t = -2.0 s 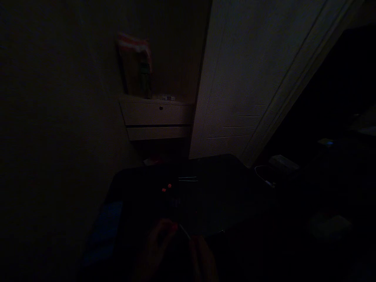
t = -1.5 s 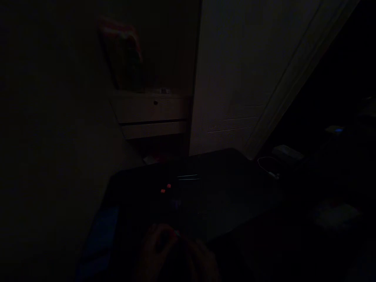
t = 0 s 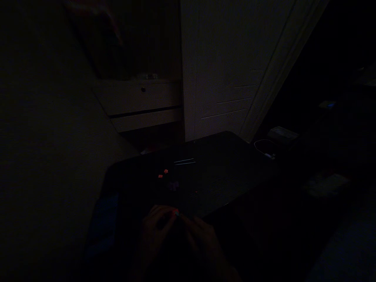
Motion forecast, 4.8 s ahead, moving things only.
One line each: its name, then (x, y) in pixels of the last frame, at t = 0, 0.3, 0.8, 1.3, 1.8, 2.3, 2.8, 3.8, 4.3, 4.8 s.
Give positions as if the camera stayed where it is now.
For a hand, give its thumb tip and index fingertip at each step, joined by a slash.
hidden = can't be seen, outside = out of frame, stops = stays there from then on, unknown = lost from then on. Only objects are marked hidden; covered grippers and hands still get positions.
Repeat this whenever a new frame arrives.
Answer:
right hand: (188, 233)/(176, 215) (190, 232)/(178, 217) (189, 231)/(178, 217) (189, 229)/(178, 216) (189, 233)/(177, 217) (190, 231)/(178, 216) (191, 228)/(179, 214) (188, 233)/(175, 218) (182, 234)/(169, 222) (184, 233)/(174, 217)

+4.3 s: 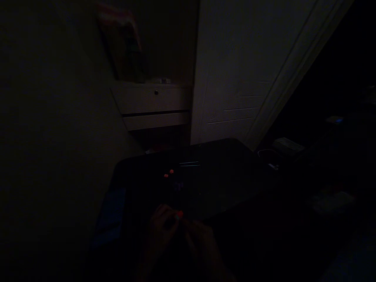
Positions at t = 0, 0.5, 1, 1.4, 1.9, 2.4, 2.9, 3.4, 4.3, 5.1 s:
left hand: (177, 217)/(181, 216) (178, 216)/(181, 215) (180, 214)/(181, 216) (179, 214)/(180, 216) (180, 213)/(182, 215) (181, 214)/(183, 214) (184, 216)/(184, 217) (184, 215)/(186, 216) (183, 216)/(183, 217) (180, 217)/(181, 216)
right hand: (185, 232)/(173, 219) (187, 232)/(178, 215) (189, 228)/(181, 214) (191, 227)/(182, 213) (191, 228)/(181, 217) (190, 222)/(180, 218) (187, 213)/(188, 218) (188, 212)/(187, 219) (189, 210)/(190, 217) (193, 204)/(194, 213)

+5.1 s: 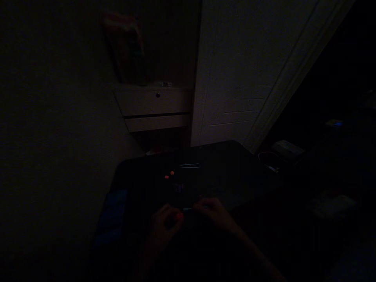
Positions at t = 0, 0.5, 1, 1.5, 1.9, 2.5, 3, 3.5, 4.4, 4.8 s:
thin metal hand tool: (190, 208) (189, 214) (190, 214) (189, 214) (188, 214) (188, 216) hidden hidden (191, 217) (193, 215)
right hand: (194, 205)/(195, 214) (189, 212)/(191, 220) (191, 211)/(192, 218) (190, 212)/(190, 217) (190, 214)/(190, 218) (188, 212)/(190, 218) (188, 213)/(189, 219) (188, 211)/(189, 218) (194, 216)/(190, 226) (198, 216)/(192, 224)

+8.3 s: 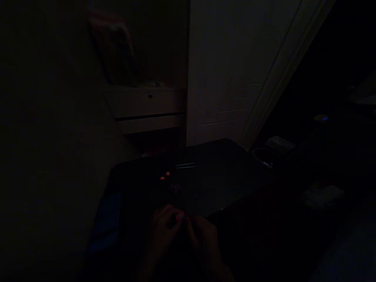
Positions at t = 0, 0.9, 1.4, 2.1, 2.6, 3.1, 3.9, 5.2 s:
right hand: (189, 218)/(185, 228) (191, 218)/(186, 228) (194, 216)/(188, 222) (195, 215)/(189, 221) (189, 220)/(184, 230) (192, 223)/(185, 227) (191, 216)/(187, 226) (194, 215)/(189, 219)

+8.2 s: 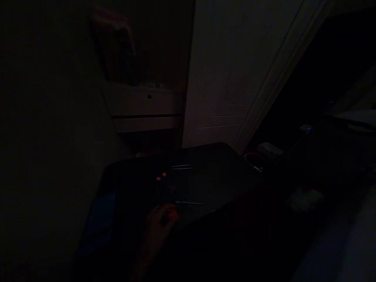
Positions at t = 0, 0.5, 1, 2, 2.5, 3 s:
thin metal hand tool: (188, 203) (188, 203) (188, 203) (185, 213) (181, 217) (180, 220)

